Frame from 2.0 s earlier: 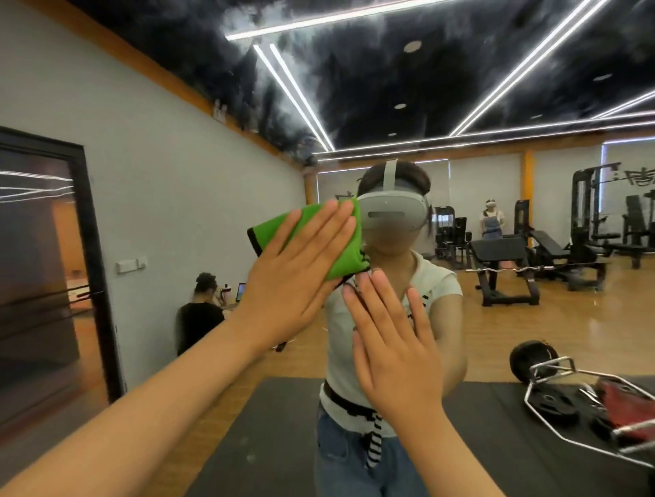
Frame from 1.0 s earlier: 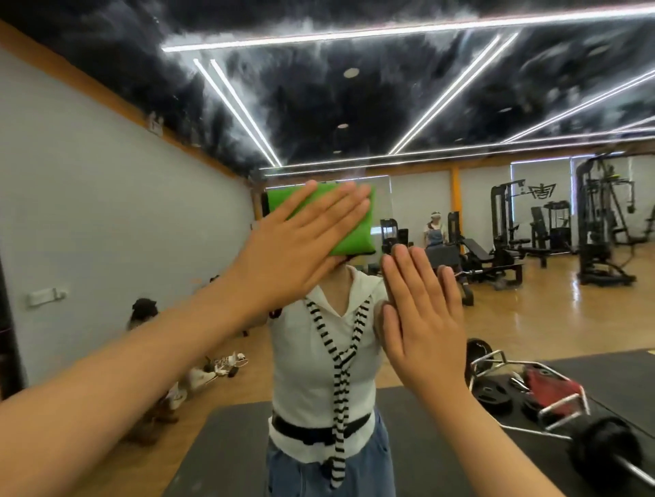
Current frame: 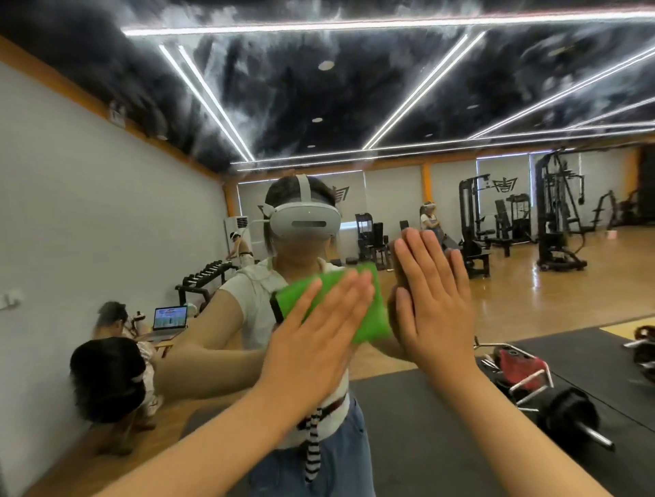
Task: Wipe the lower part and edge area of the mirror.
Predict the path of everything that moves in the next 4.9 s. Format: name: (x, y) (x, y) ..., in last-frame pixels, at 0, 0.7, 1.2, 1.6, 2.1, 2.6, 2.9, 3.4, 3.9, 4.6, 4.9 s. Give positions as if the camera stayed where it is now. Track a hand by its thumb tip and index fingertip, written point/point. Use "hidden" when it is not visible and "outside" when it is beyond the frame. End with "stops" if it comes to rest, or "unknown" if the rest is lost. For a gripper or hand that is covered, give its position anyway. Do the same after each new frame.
green cleaning cloth: (333, 309) (348, 343) (421, 350) (426, 321) (411, 192) (413, 169) (456, 229) (478, 198) (479, 188) (506, 128) (454, 146)
left hand: (353, 329)/(366, 273) (382, 361)/(381, 305) (432, 368)/(465, 324) (431, 341)/(472, 301) (437, 217)/(449, 162) (444, 189)/(446, 132) (483, 250)/(491, 196) (506, 218)/(509, 165) (505, 206)/(512, 155) (543, 143)/(533, 90) (483, 164)/(476, 105)
right hand: (404, 281)/(405, 234) (431, 285)/(417, 241) (484, 264)/(477, 221) (484, 265)/(476, 223) (481, 266)/(477, 223) (484, 267)/(473, 226) (528, 239)/(521, 197) (529, 241)/(522, 201) (528, 242)/(522, 202) stops

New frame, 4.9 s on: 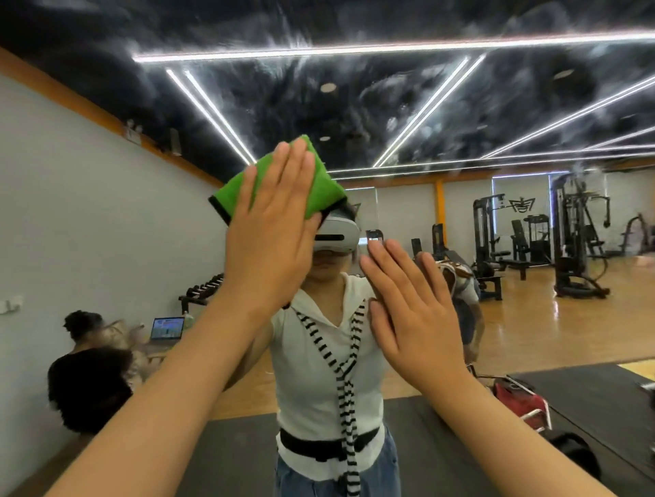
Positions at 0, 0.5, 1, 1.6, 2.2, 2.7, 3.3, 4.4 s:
green cleaning cloth: (279, 190) (326, 282) (372, 385) (357, 395) (432, 421) (462, 425) (484, 422) (503, 373)
left hand: (311, 209)/(304, 147) (364, 306)/(347, 245) (391, 414)/(408, 353) (376, 417)/(382, 355) (469, 437)/(450, 380) (442, 442)/(437, 385) (437, 443)/(420, 391) (381, 428)/(363, 382)
right hand: (375, 293)/(367, 250) (421, 280)/(417, 234) (421, 287)/(417, 241) (422, 287)/(418, 242) (490, 425)/(482, 381) (488, 421)/(494, 389) (463, 464)/(442, 433) (446, 373)/(506, 335)

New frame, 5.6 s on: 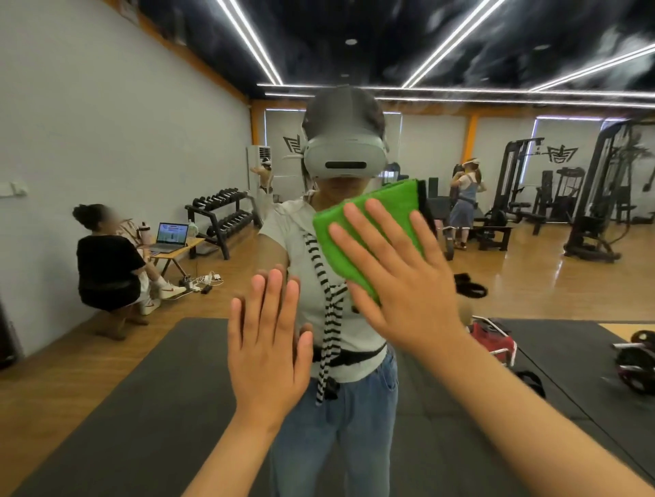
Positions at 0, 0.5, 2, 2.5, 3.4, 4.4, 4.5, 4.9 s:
green cleaning cloth: (374, 238) (424, 183) (575, 139) (583, 146) (592, 235) (542, 311) (505, 318) (537, 314)
left hand: (303, 323)/(287, 274) (304, 321)/(287, 272) (391, 295)/(370, 245) (396, 292)/(366, 244) (393, 294)/(366, 246) stops
right hand: (351, 265)/(342, 211) (392, 206)/(395, 148) (522, 148)/(554, 81) (519, 152)/(559, 91) (535, 236)/(581, 186) (482, 312)/(529, 270) (441, 325)/(489, 278) (484, 312)/(544, 278)

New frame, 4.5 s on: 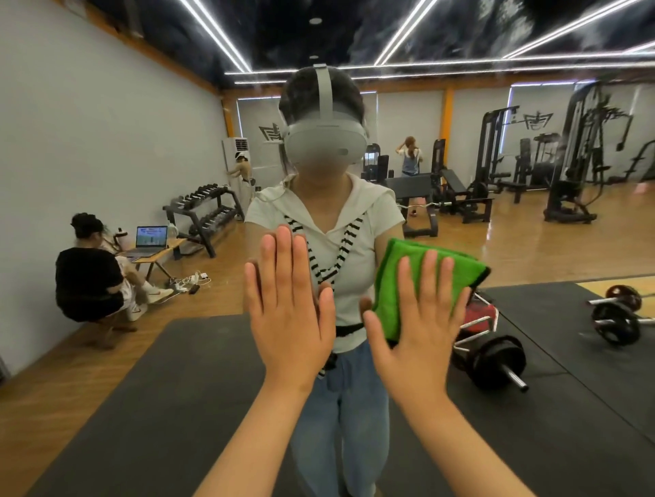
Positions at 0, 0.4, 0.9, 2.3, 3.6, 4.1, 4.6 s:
green cleaning cloth: (428, 290) (458, 283) (470, 280) (565, 240) (559, 114) (512, 42) (551, 40)
left hand: (321, 279)/(290, 234) (322, 279)/(290, 234) (321, 279)/(289, 234) (458, 256)/(454, 204) (450, 258)/(448, 207) stops
right hand: (372, 303)/(411, 253) (411, 286)/(463, 247) (427, 287)/(476, 249) (515, 252)/(552, 201) (509, 124)/(533, 60) (482, 72)/outside (518, 71)/(524, 2)

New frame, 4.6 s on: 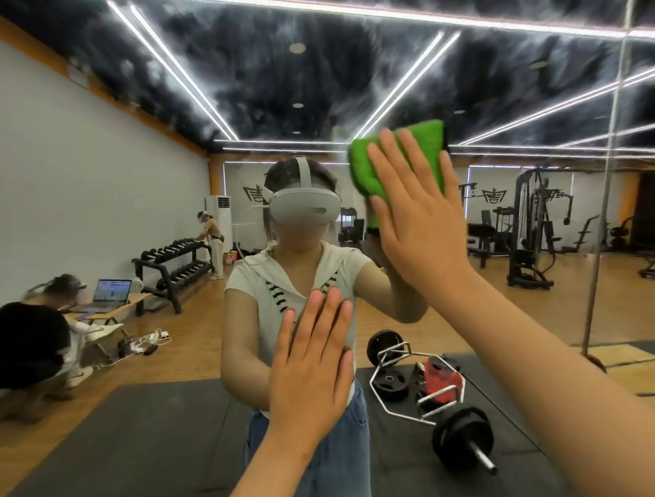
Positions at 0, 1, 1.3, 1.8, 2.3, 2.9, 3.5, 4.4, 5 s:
green cleaning cloth: (399, 172) (403, 175) (423, 225) (446, 284) (417, 264) (490, 190) (462, 229) (444, 256) (431, 242)
right hand: (377, 192)/(378, 145) (378, 187)/(377, 143) (398, 241)/(400, 200) (417, 284)/(434, 243) (384, 270)/(397, 224) (461, 192)/(489, 149) (423, 249)/(436, 200) (421, 271)/(414, 231) (408, 260)/(402, 221)

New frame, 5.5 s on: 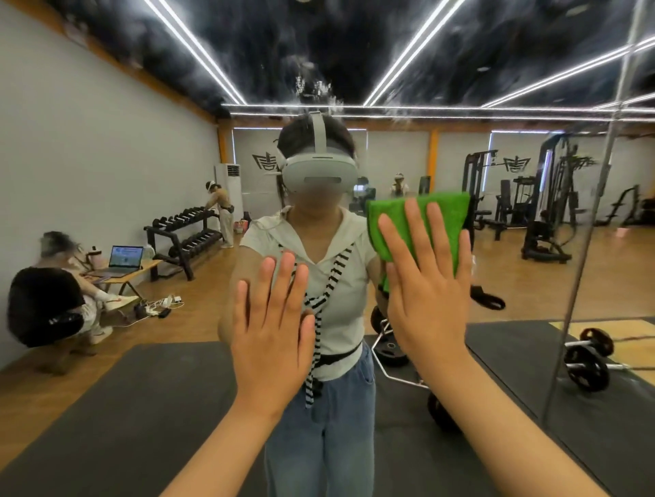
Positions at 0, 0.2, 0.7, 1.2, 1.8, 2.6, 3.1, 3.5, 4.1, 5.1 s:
green cleaning cloth: (418, 241) (419, 212) (426, 216) (495, 170) (448, 208) (432, 283) (408, 324) (411, 323) (527, 306) (531, 187)
left hand: (306, 307)/(296, 259) (306, 308)/(296, 259) (306, 307)/(294, 258) (363, 275)/(353, 223) stops
right hand: (398, 256)/(392, 210) (394, 223)/(393, 175) (395, 227)/(406, 178) (467, 176)/(495, 125) (414, 217)/(429, 163) (402, 297)/(410, 249) (394, 351)/(385, 309) (389, 352)/(384, 309) (500, 315)/(510, 273) (493, 192)/(517, 139)

